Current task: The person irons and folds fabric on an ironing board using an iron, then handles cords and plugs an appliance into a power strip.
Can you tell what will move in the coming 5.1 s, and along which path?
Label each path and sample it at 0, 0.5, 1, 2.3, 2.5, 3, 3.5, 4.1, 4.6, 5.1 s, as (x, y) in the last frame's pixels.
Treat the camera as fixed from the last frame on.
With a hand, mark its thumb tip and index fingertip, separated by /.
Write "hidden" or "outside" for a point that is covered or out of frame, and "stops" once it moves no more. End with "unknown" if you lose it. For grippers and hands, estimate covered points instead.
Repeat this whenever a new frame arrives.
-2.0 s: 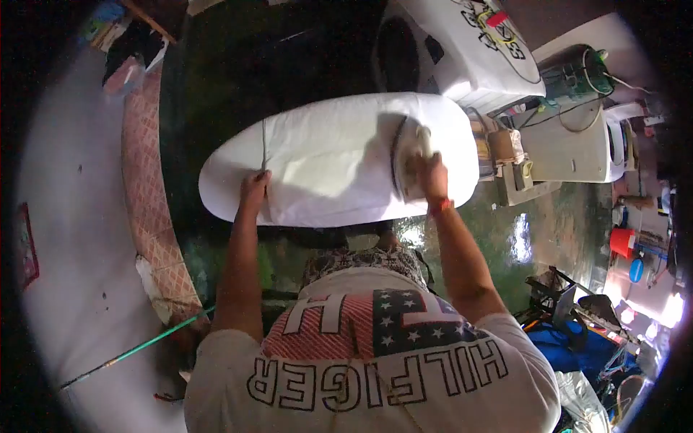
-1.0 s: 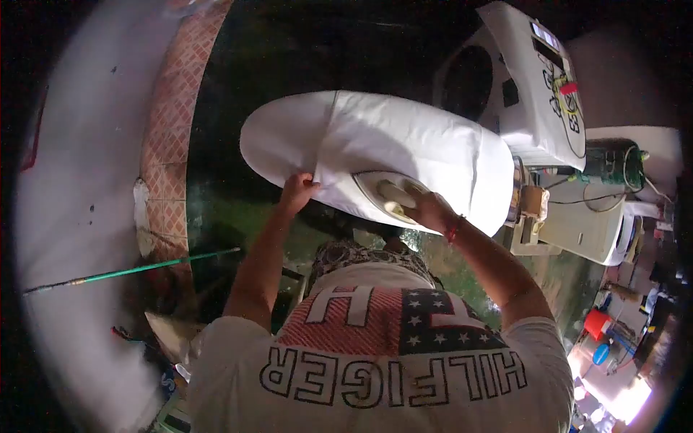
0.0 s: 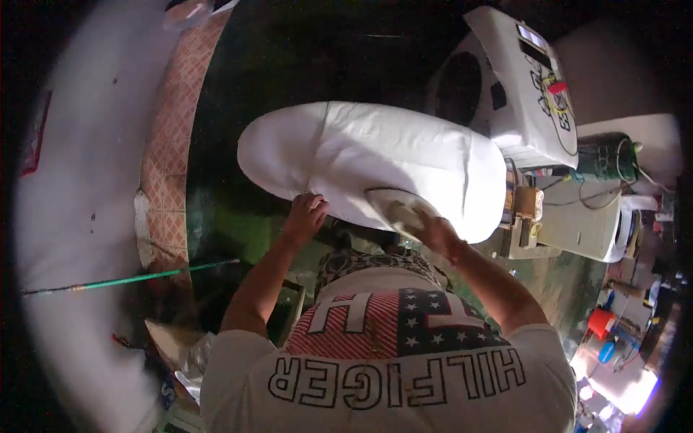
cream clothes iron: (403, 212) (390, 199) (459, 212) (385, 162) (445, 215) (578, 284) (552, 283) (576, 270) (616, 224) (612, 221)
white cloth: (388, 165) (395, 165) (393, 166) (399, 152) (393, 167) (404, 164) (436, 170) (433, 169) (425, 169) (460, 123)
left hand: (325, 214)/(326, 205) (318, 154)/(309, 153) (319, 150)/(314, 156) (309, 188)/(310, 182) (313, 184)/(312, 180) (314, 169)/(306, 167) (432, 145)/(432, 134) (480, 142)/(462, 132) (475, 140)/(462, 131) (509, 264)/(517, 261)
right hand: (409, 229)/(413, 204) (396, 218)/(405, 203) (465, 215)/(471, 218) (382, 174)/(389, 164) (444, 227)/(453, 217) (582, 295)/(588, 286) (557, 287)/(560, 283) (575, 281)/(580, 281) (619, 254)/(625, 253) (630, 269)/(641, 254)

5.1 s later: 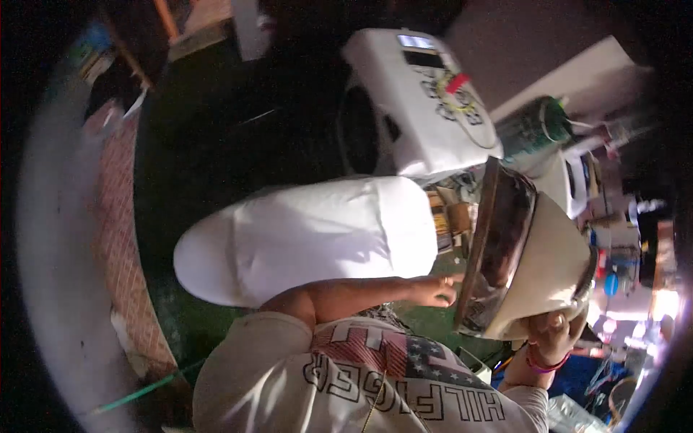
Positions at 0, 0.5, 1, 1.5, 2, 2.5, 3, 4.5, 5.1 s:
cream clothes iron: (525, 258) (312, 264) (260, 274) (296, 256) (366, 243) (267, 239) (248, 249) (276, 259) (373, 230)
white cloth: (311, 233) (238, 260) (272, 249) (290, 236) (287, 250) (284, 261) (270, 265) (298, 246) (302, 249)
left hand: (442, 304)/(450, 297) (228, 283)/(226, 280) (243, 286)/(240, 284) (239, 262)/(236, 261) (236, 244)/(234, 246) (235, 244)/(236, 246) (245, 287)/(243, 292) (233, 260)/(232, 257) (240, 252)/(235, 255)
right hand: (557, 310)/(576, 275) (319, 274)/(325, 259) (259, 292)/(260, 268) (303, 273)/(312, 259) (371, 241)/(381, 242) (265, 241)/(276, 229) (249, 253)/(253, 240) (288, 267)/(284, 253) (379, 231)/(386, 233)

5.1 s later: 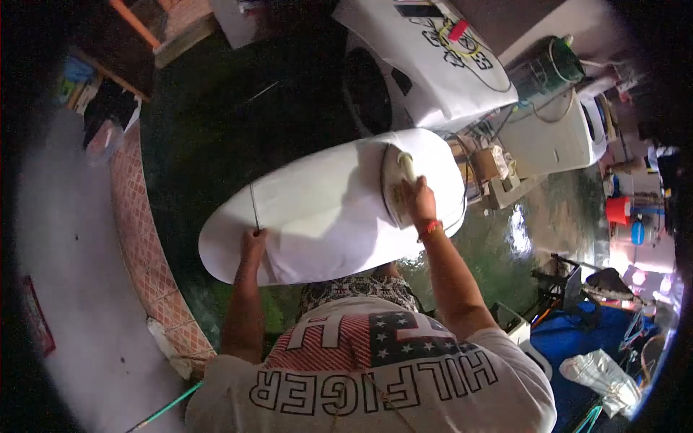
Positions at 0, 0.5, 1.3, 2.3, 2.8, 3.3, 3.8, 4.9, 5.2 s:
cream clothes iron: (401, 184) (494, 216) (514, 164) (497, 179) (467, 166) stops
white cloth: (330, 213) (343, 202) (397, 183) (397, 183) (397, 183) (335, 208) (342, 212) stops
left hand: (266, 230)/(262, 235) (261, 232)/(257, 232) (293, 212)/(287, 209) (371, 185)/(367, 180) (334, 221)/(328, 216) (254, 247)/(246, 244) (265, 229)/(263, 236) (273, 254)/(267, 253) (263, 186)/(267, 186)
right hand: (407, 184)/(414, 186) (502, 207)/(507, 211) (537, 157)/(530, 159) (512, 180)/(513, 176) (476, 156)/(479, 157) (441, 186)/(439, 186) (414, 195)/(418, 199) (433, 201)/(426, 205) (403, 155)/(398, 155)

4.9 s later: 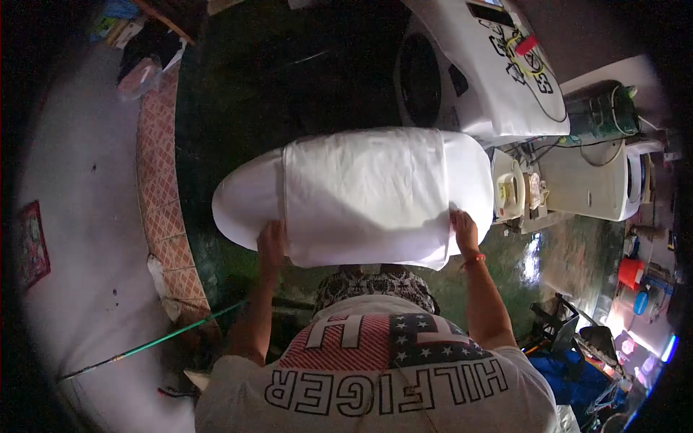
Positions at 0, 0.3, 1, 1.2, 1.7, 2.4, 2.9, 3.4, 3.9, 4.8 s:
white cloth: (366, 197) (364, 200) (367, 193) (367, 194) (351, 210) (327, 172) outside outside (357, 233) (350, 217)
left hand: (285, 226)/(278, 223) (290, 156)/(293, 156) (295, 173)/(294, 175) (301, 146)/(297, 143) (265, 252)/(272, 251) (153, 145)/(169, 135) unknown
right hand: (459, 213)/(451, 215) (441, 158)/(436, 156) (449, 155)/(436, 154) (436, 147)/(431, 143) (444, 243)/(436, 235) (511, 102)/(492, 90) unknown

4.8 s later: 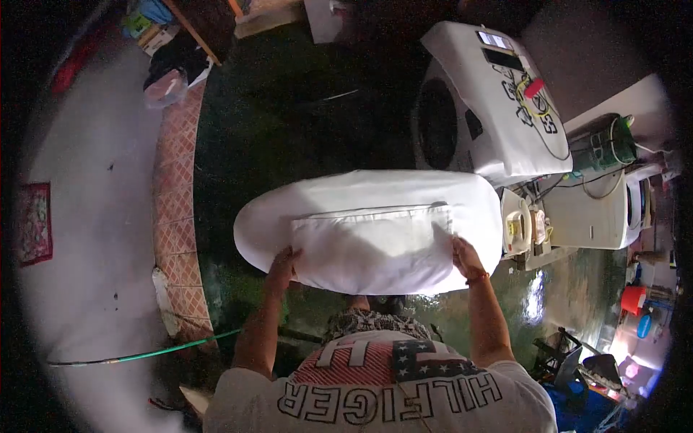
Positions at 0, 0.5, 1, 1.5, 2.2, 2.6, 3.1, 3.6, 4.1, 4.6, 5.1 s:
cream clothes iron: (515, 224) (515, 224) (515, 224) (515, 224) (516, 221) (518, 223) (446, 253) (338, 211) (333, 214) (441, 272) (585, 288)
white cloth: (374, 249) (393, 276) (384, 235) (380, 228) (385, 233) (383, 228) (386, 228) (386, 235) (386, 236) (383, 231) (384, 229)
left hand: (302, 253)/(304, 251) (292, 258)/(291, 241) (313, 190)/(311, 194) (363, 211)/(359, 188) (331, 233)/(320, 226) (326, 235)/(315, 232) (322, 236)/(317, 241) (318, 239)/(315, 245) (316, 241)/(316, 242) (314, 239)/(315, 244) (314, 238)/(317, 238)
right hand: (454, 240)/(447, 241) (511, 246)/(509, 229) (464, 198)/(468, 197) (404, 219)/(411, 198) (522, 224)/(528, 211) (527, 223)/(536, 210) (454, 266)/(455, 258) (336, 212)/(345, 202) (336, 221)/(342, 214) (436, 280)/(425, 258) (591, 302)/(602, 272)

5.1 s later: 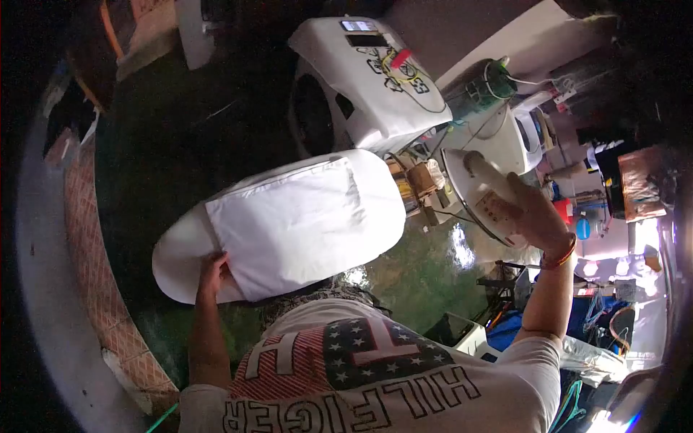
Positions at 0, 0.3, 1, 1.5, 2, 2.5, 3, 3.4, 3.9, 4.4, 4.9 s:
cream clothes iron: (485, 195) (485, 228) (565, 223) (554, 218) (554, 227) (375, 194) (259, 201) (229, 220) (214, 222) (314, 196) (340, 195)
black iron power cord: (455, 215) (455, 215) (455, 215) (474, 222) (481, 227) (381, 276) (352, 219) stops
left hand: (225, 254)/(228, 253) (220, 245)/(227, 257) (383, 199)/(382, 198) (467, 223)/(465, 227) (438, 249)/(430, 248) (371, 283)/(369, 277) (213, 255)/(212, 254) (223, 242)/(220, 243) (222, 252)/(223, 254) (217, 216)/(216, 225) (216, 217)/(215, 225)
right hand: (496, 203)/(496, 176) (494, 230)/(496, 213) (568, 235)/(570, 234) (561, 245)/(560, 242) (570, 254)/(565, 245) (389, 204)/(388, 196) (264, 200)/(275, 195) (242, 221)/(253, 211) (223, 228)/(236, 217) (323, 196)/(331, 199) (347, 197)/(355, 200)

